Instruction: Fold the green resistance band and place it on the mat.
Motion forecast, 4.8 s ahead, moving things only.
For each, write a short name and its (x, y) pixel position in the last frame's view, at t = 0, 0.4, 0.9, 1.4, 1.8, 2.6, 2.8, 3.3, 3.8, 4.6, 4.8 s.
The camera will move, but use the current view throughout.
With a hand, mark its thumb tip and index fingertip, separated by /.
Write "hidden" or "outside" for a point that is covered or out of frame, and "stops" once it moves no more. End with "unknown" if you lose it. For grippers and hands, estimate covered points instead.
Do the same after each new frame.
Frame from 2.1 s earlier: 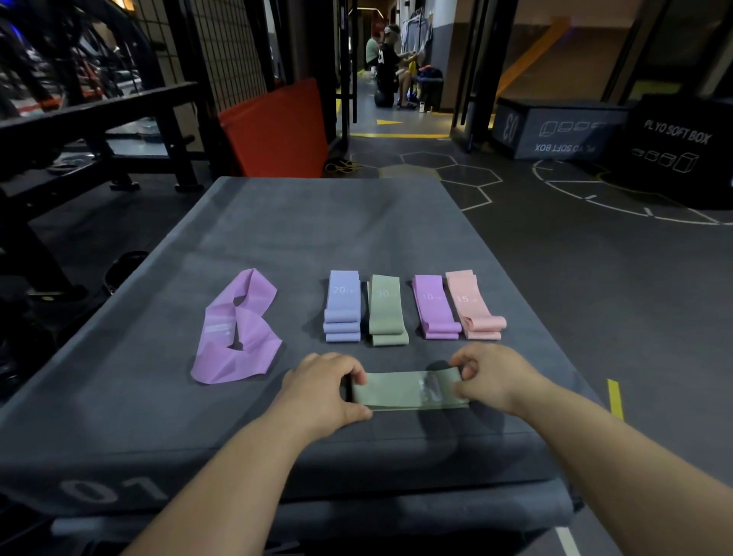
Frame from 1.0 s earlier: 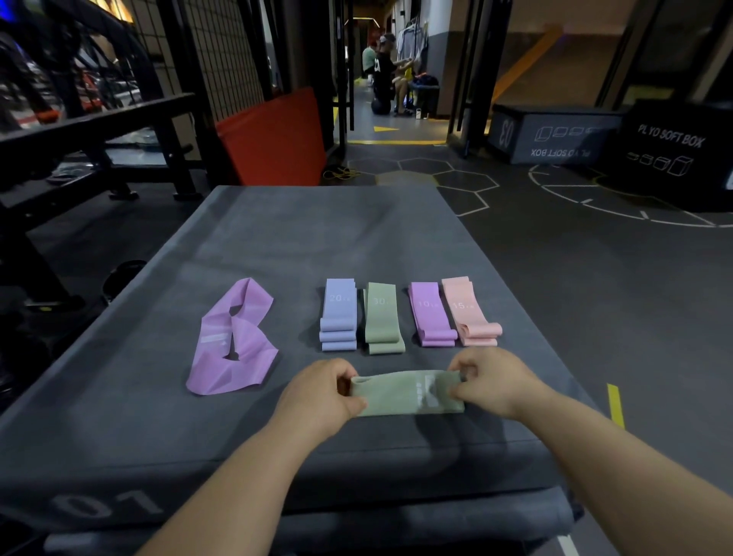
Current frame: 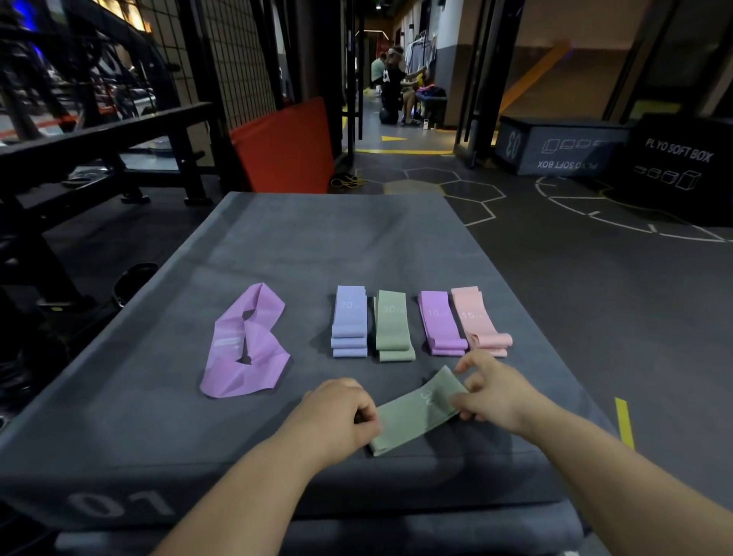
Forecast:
green resistance band: (417, 413) (410, 404) (407, 359) (390, 307) (388, 320) (387, 324) (385, 324) (388, 327) (387, 326) (392, 322) (385, 316)
left hand: (382, 419)/(376, 420) (380, 424)/(379, 395) (385, 382)/(375, 392) (384, 314)/(367, 316) (384, 320)/(372, 311) (384, 331)/(375, 328) (383, 331)/(375, 330) (384, 334)/(376, 329) (385, 334)/(376, 328) (362, 326)/(359, 319) (306, 325)/(303, 329)
right hand: (453, 400)/(454, 377) (450, 381)/(449, 359) (435, 323)/(424, 320) (400, 284)/(390, 272) (402, 298)/(389, 289) (394, 305)/(378, 283) (388, 315)/(378, 282) (393, 310)/(377, 287) (384, 302)/(379, 286) (386, 293)/(379, 278) (356, 282)/(355, 275)

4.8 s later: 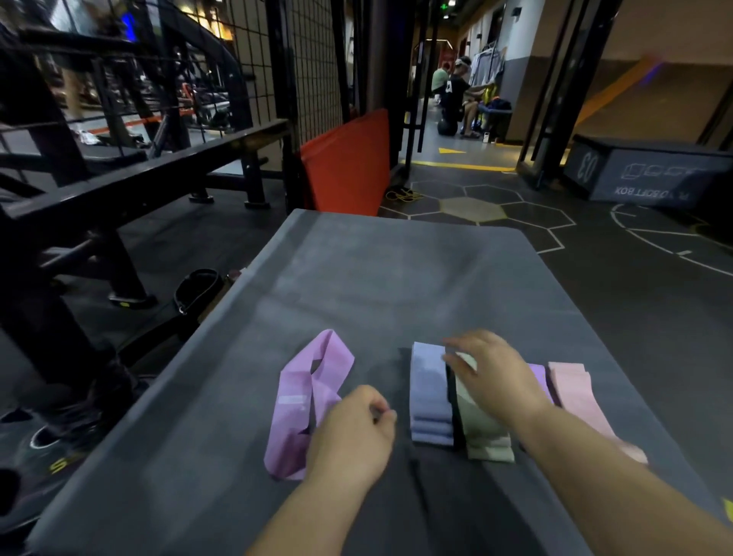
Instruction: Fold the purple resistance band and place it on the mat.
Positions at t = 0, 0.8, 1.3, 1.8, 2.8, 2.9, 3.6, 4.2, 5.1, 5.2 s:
purple resistance band: (305, 401) (318, 429) (358, 486) (410, 498) (435, 513) (437, 515) (481, 506) (487, 510) (477, 519) (476, 523)
left hand: (389, 404)/(383, 407) (270, 452)/(272, 455) (285, 463)/(271, 474) (300, 453)/(300, 450) (383, 484)/(377, 472) (387, 486)/(381, 478) (407, 505)/(379, 512) (393, 473)/(344, 498) (352, 494)/(350, 495) (352, 506)/(353, 488)
right hand: (446, 353)/(443, 341) (328, 450)/(332, 447) (417, 543)/(440, 542) (490, 537)/(532, 547) (454, 509)/(467, 490) (450, 511)/(467, 493) (588, 478)/(569, 484) (628, 495)/(632, 520) (599, 524)/(611, 523) (596, 528)/(600, 506)

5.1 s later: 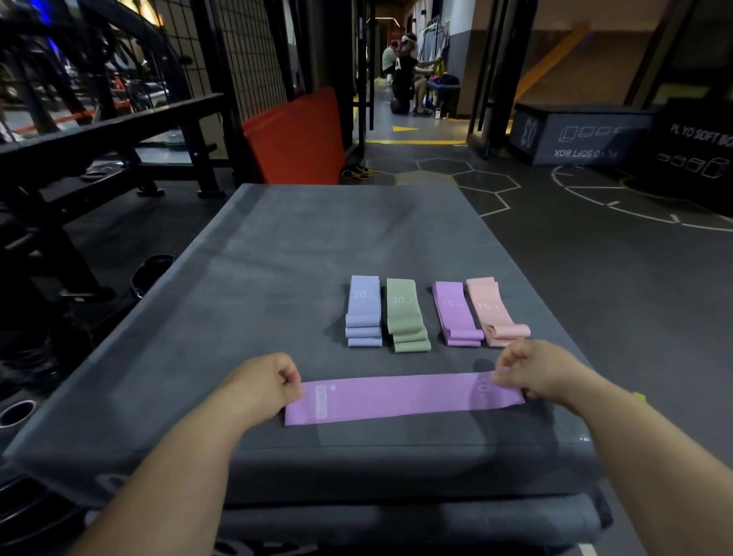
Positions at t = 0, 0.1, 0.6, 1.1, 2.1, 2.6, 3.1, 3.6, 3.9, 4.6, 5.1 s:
purple resistance band: (403, 397) (403, 400) (401, 386) (383, 372) (380, 394) (390, 392) (402, 388) (419, 386) (425, 388) (430, 392) (428, 393)
left hand: (297, 389)/(293, 386) (298, 397)/(296, 382) (292, 384)/(298, 382) (290, 330)/(279, 354) (282, 374)/(277, 343) (385, 370)/(367, 320) (386, 396)/(385, 332) (396, 401)/(382, 342) (393, 403)/(383, 353) (392, 385)/(385, 386) (382, 389)/(374, 346)
right hand: (493, 381)/(501, 377) (490, 383)/(494, 369) (491, 377)/(498, 374) (474, 356)/(476, 361) (461, 399)/(466, 388) (386, 370)/(364, 350) (420, 375)/(420, 366) (453, 370)/(442, 358) (469, 376)/(458, 361) (477, 387)/(467, 370) (479, 390)/(470, 381)

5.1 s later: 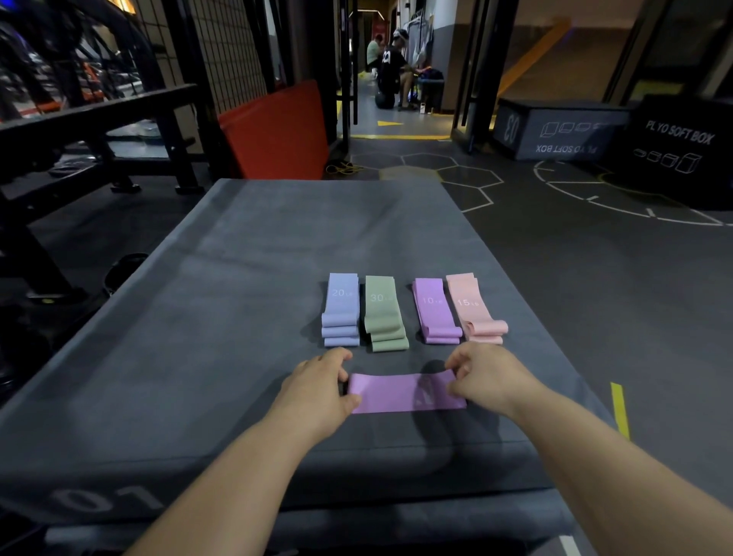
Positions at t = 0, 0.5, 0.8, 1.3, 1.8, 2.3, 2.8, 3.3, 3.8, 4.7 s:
purple resistance band: (405, 392) (407, 380) (415, 353) (427, 346) (446, 320) (448, 280) (442, 289) (440, 296) stops
left hand: (358, 390)/(351, 346) (359, 384)/(360, 380) (370, 375)/(374, 369) (390, 391)/(404, 387) (429, 369)/(418, 357) (440, 330)/(436, 330) (433, 322)/(430, 326) (433, 330)/(430, 330) (433, 334)/(428, 333) (452, 349)/(450, 340)
right hand: (456, 389)/(447, 379) (457, 371)/(449, 370) (461, 343)/(457, 335) (455, 327)/(455, 302) (464, 297)/(450, 289) (450, 264)/(441, 253) (439, 281)/(435, 273) (439, 285)/(424, 268) (434, 292)/(429, 287) (437, 283)/(426, 278)

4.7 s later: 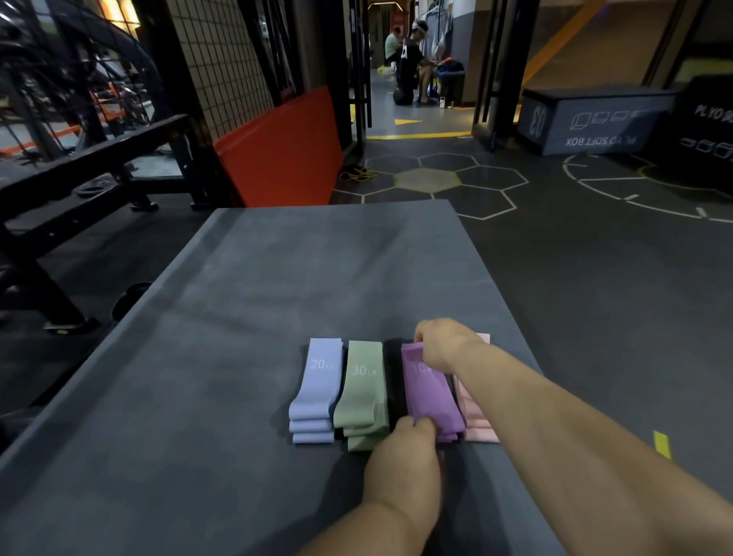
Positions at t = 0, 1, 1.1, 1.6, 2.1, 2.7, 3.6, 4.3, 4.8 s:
purple resistance band: (429, 390) (418, 386) (419, 386) (406, 381) stops
left hand: (446, 451)/(443, 438) (408, 450)/(412, 446) (410, 450)/(416, 434) (338, 403)/(334, 378) (362, 441)/(372, 421) (367, 437)/(373, 419) (315, 395)/(303, 370) (319, 400)/(311, 373) (317, 408)/(316, 380)
right hand: (433, 350)/(423, 340) (425, 352)/(421, 355) (425, 353)/(420, 351) (456, 354)/(464, 331) (443, 398)/(438, 365) (453, 388)/(452, 357) (341, 427)/(347, 381) (333, 422)/(346, 384) (339, 429)/(341, 386)

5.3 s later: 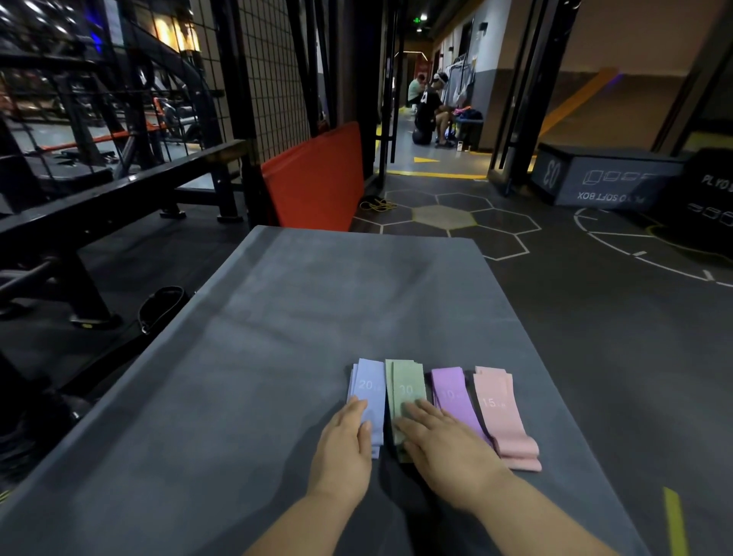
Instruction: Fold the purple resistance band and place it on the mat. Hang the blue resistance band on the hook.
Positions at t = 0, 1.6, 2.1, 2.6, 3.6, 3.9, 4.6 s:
blue resistance band: (370, 395) (370, 395) (370, 395) (365, 389) (309, 404) (207, 467) outside
left hand: (362, 418)/(362, 394) (337, 415)/(339, 415) (359, 426)/(358, 431) (354, 400)/(364, 405) (282, 365)/(305, 363) (186, 398)/(205, 426) outside
right hand: (405, 429)/(390, 408) (391, 445)/(395, 441) (379, 467)/(393, 445) (377, 439)/(389, 420) (310, 389)/(314, 395) (160, 494)/(198, 457) outside

